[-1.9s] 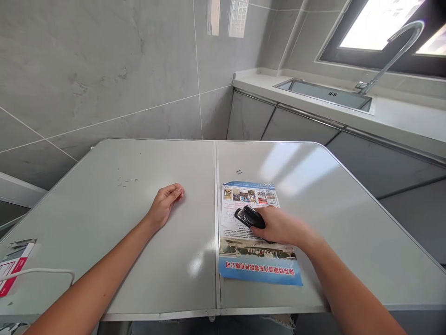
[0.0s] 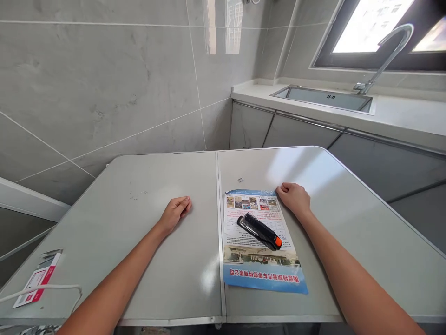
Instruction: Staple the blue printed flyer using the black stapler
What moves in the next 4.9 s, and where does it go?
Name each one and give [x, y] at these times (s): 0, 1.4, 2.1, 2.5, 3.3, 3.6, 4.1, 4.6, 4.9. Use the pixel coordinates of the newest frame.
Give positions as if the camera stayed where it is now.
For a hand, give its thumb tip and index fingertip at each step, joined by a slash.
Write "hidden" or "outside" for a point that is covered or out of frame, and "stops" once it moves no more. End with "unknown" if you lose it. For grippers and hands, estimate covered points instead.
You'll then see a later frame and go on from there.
blue printed flyer: [261, 237] [261, 237] [261, 237] [261, 237] [257, 235] [257, 235] [239, 243] [187, 247] [175, 240]
black stapler: [260, 232] [260, 232] [260, 232] [260, 232] [260, 232] [262, 226] [252, 235] [197, 254] [178, 245]
left hand: [191, 197]/[186, 212] [222, 186]/[220, 189] [191, 170]/[192, 171] [187, 175]/[185, 173] [232, 194]/[233, 194] [239, 195]/[239, 196] [206, 200]/[208, 203] [169, 200]/[170, 204] [160, 195]/[162, 197]
right hand: [280, 190]/[287, 196] [272, 185]/[285, 195] [272, 186]/[283, 195] [273, 187]/[285, 195] [274, 258]/[281, 234] [274, 241]/[273, 221] [264, 242]/[257, 230] [208, 269]/[208, 260] [179, 269]/[188, 250]

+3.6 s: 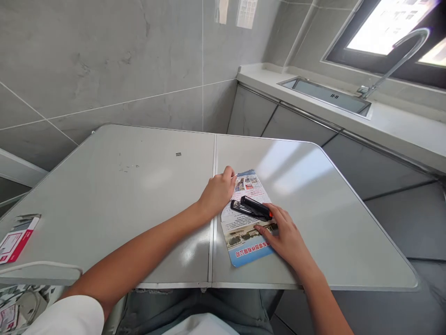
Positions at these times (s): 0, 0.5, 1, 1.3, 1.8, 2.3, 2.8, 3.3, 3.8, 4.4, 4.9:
blue printed flyer: [246, 216] [229, 222] [177, 223] [165, 216] [164, 217] [169, 216] [166, 212] [168, 214] [167, 210] stops
black stapler: [252, 208] [242, 216] [187, 229] [169, 220] [171, 219] [171, 219] [173, 217] [175, 221] [176, 221] stops
left hand: [235, 177]/[235, 179] [202, 179]/[203, 182] [161, 176]/[162, 181] [152, 171]/[154, 173] [148, 170]/[151, 172] [166, 176]/[174, 172] [160, 172]/[164, 175] stops
right hand: [261, 221]/[263, 204] [253, 222]/[248, 211] [197, 242]/[198, 234] [169, 241]/[178, 225] [228, 180]/[235, 187] [219, 186]/[225, 196] [190, 217]/[191, 215] [194, 237]/[188, 237] [194, 254]/[180, 257] [195, 256]/[182, 269] [204, 263]/[184, 263]

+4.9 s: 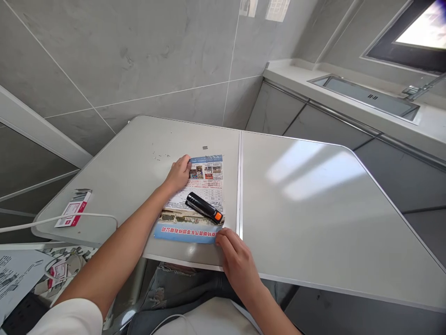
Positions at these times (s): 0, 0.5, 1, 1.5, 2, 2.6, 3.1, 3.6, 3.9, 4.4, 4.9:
blue printed flyer: [195, 197] [200, 198] [219, 207] [237, 209] stops
black stapler: [204, 207] [208, 209] [225, 218] [244, 218] [248, 218] [242, 199] [242, 200] [243, 201] [245, 201] [244, 200] [248, 197]
left hand: [191, 163]/[191, 168] [196, 163]/[195, 167] [212, 168]/[212, 173] [232, 171]/[234, 170] [227, 206]/[237, 190] [226, 201]/[233, 190] [229, 200]/[230, 193] [229, 201]/[229, 195] [229, 201]/[229, 195] [231, 190]/[228, 163] [224, 183]/[230, 180]
right hand: [232, 250]/[214, 247] [236, 250]/[216, 243] [257, 262]/[240, 255] [275, 259]/[265, 259] [251, 226]/[250, 210] [247, 201]/[242, 191] [266, 197]/[266, 206] [269, 194]/[269, 206] [269, 193]/[271, 206] [250, 201]/[245, 192] [251, 205]/[243, 205]

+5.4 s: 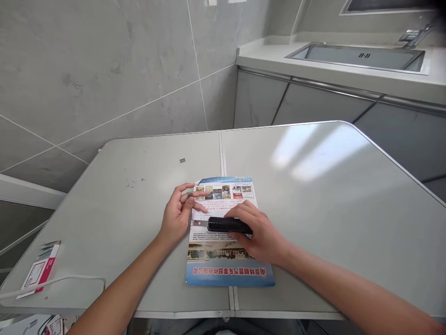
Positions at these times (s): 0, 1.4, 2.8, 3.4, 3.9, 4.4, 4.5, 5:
black stapler: [230, 225] [231, 223] [233, 226] [245, 207] [240, 214] stops
small strip of staples: [183, 160] [183, 160] hidden hidden [212, 212] stops
small strip of staples: hidden [266, 170] [264, 160] stops
left hand: [194, 196]/[196, 186] [186, 189]/[187, 194] [196, 186]/[199, 181] [202, 201]/[205, 196] [209, 216]/[210, 217] [210, 216]/[211, 218] [210, 217]/[211, 218] [211, 218]/[215, 217]
right hand: [235, 231]/[227, 223] [271, 178]/[265, 172] [232, 242]/[220, 215] [246, 212]/[237, 196] [243, 219]/[233, 207] stops

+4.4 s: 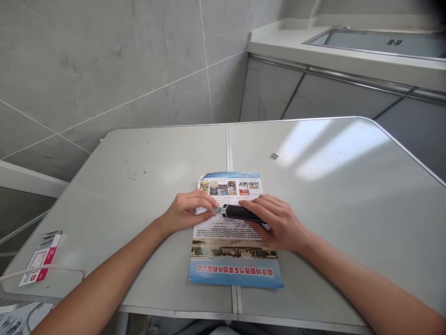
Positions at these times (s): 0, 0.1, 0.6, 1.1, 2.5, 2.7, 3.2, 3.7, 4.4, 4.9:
black stapler: [246, 213] [246, 214] [245, 214] [252, 207] [240, 232] [240, 231] [285, 169] [286, 188] [281, 199] [278, 197]
left hand: [215, 214]/[215, 216] [215, 215]/[215, 216] [215, 216]/[220, 215] [212, 209]/[216, 208] [223, 223]/[215, 227] [223, 222]/[215, 227] [224, 228]/[234, 204] [224, 225]/[232, 202] [223, 227]/[234, 208] [224, 227]/[235, 210]
right hand: [251, 220]/[240, 206] [250, 220]/[239, 207] [250, 221]/[239, 208] [255, 215]/[246, 199] [246, 242]/[232, 224] [244, 241]/[232, 225] [284, 173]/[286, 162] [283, 192]/[276, 182] [274, 206]/[262, 194] [270, 202]/[258, 194]

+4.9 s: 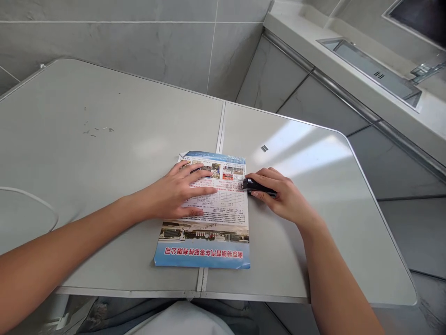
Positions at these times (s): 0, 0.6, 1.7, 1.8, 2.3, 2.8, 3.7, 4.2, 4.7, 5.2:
blue printed flyer: [208, 207] [208, 207] [208, 207] [208, 207] [208, 207] [203, 208] [263, 218] stops
black stapler: [261, 187] [258, 186] [256, 190] [253, 189] [268, 179] [195, 204] [257, 225] stops
left hand: [201, 210]/[217, 193] [200, 210]/[216, 195] [202, 211]/[216, 197] [202, 211]/[216, 197] [201, 210]/[214, 192] [156, 135]/[160, 152] [176, 146]/[172, 161] [184, 153]/[179, 169] [237, 147]/[232, 151] [260, 150]/[260, 151]
right hand: [254, 190]/[243, 181] [253, 188]/[241, 180] [253, 190]/[243, 184] [254, 190]/[243, 186] [272, 187]/[277, 187] [201, 214]/[206, 213] [286, 222]/[276, 202] [301, 165]/[297, 173] stops

